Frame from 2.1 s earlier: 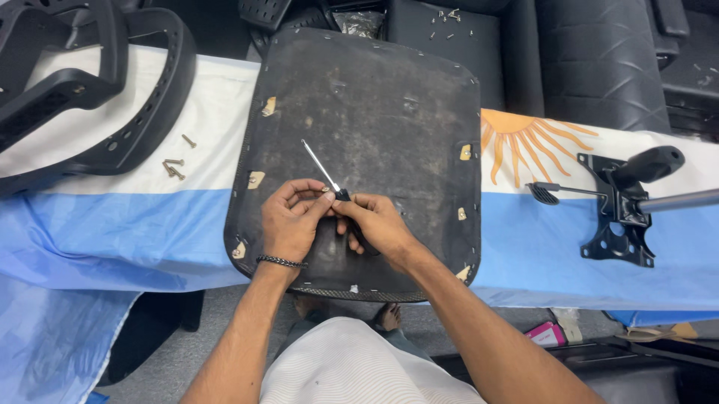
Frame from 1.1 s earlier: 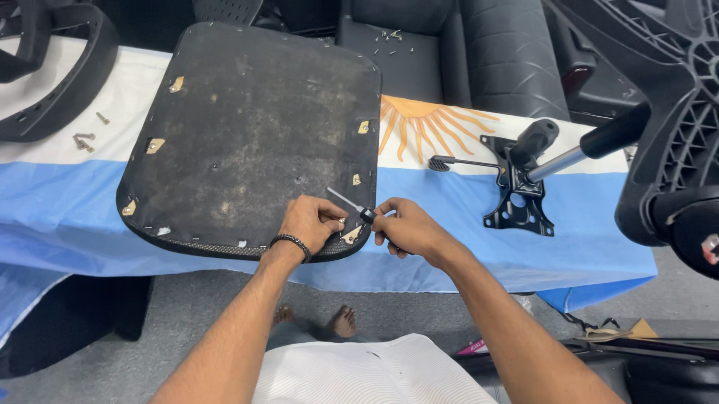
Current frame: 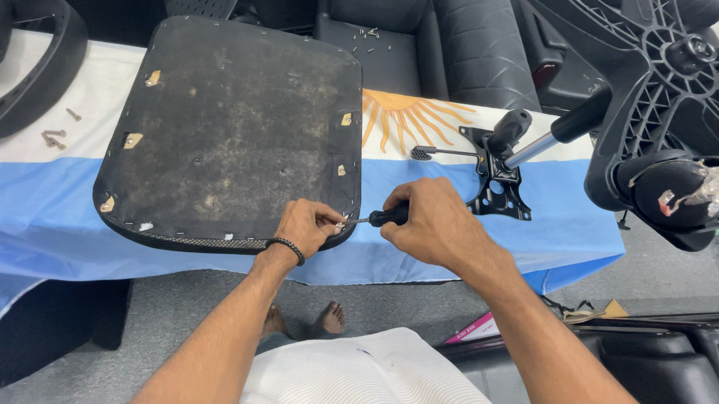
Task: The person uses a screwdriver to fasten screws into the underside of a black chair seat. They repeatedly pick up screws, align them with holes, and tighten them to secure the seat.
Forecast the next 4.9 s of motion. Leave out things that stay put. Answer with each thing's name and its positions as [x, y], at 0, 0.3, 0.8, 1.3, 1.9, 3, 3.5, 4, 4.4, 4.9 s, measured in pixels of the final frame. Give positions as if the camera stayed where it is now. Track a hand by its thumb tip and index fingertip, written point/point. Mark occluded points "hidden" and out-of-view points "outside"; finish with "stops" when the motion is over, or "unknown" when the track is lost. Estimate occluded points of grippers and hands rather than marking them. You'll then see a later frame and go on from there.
left hand: [333, 228]/[341, 220] [340, 230]/[345, 223] [336, 230]/[346, 221] [333, 228]/[342, 220] [332, 232]/[346, 226] [335, 232]/[342, 226] [334, 235]/[343, 227] [331, 233]/[345, 227] [345, 246]/[347, 232] [343, 239]/[347, 228]
right hand: [393, 228]/[393, 210] [390, 232]/[389, 212] [390, 235]/[381, 217] [392, 230]/[383, 211] [390, 234]/[379, 214] [381, 231]/[376, 213] [372, 223]/[374, 207] [369, 217]/[386, 209] [369, 207]/[391, 207] [379, 214]/[387, 191]

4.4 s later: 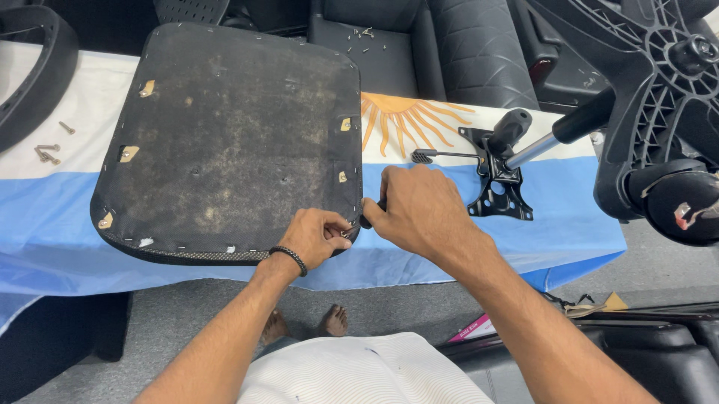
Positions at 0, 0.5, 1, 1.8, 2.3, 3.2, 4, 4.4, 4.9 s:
black-handled screwdriver: [367, 220] [371, 211] [370, 206] [367, 203] [364, 204] [363, 201] stops
left hand: [345, 245]/[347, 231] [343, 238]/[347, 227] [347, 235]/[348, 225] [350, 236]/[348, 226] [373, 220]/[363, 195] [370, 210]/[362, 179] [373, 209]/[365, 177] [376, 210]/[364, 181] [377, 209]/[367, 175]
right hand: [370, 207]/[392, 206] [380, 213]/[388, 189] [370, 213]/[388, 201] [372, 211]/[375, 186] [362, 210]/[370, 190] [370, 200]/[365, 179] [378, 199]/[373, 174] stops

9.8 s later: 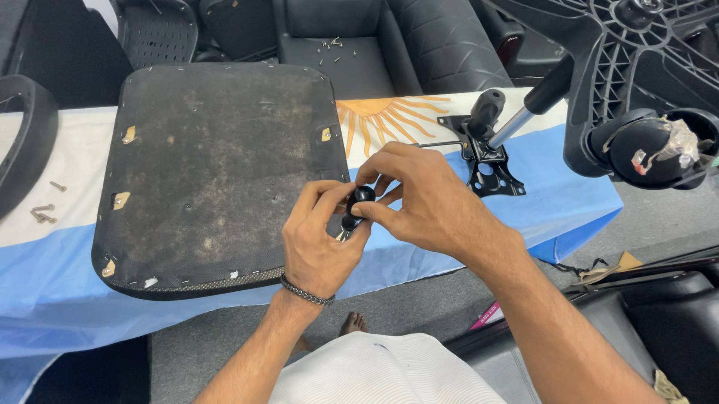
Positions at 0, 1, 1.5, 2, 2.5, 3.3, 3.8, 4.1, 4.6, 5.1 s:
left hand: [365, 216]/[355, 183] [361, 217]/[345, 186] [364, 215]/[344, 186] [365, 217]/[349, 184] [364, 215]/[348, 187] [360, 215]/[342, 184] [362, 212]/[331, 177] [361, 214]/[345, 184] stops

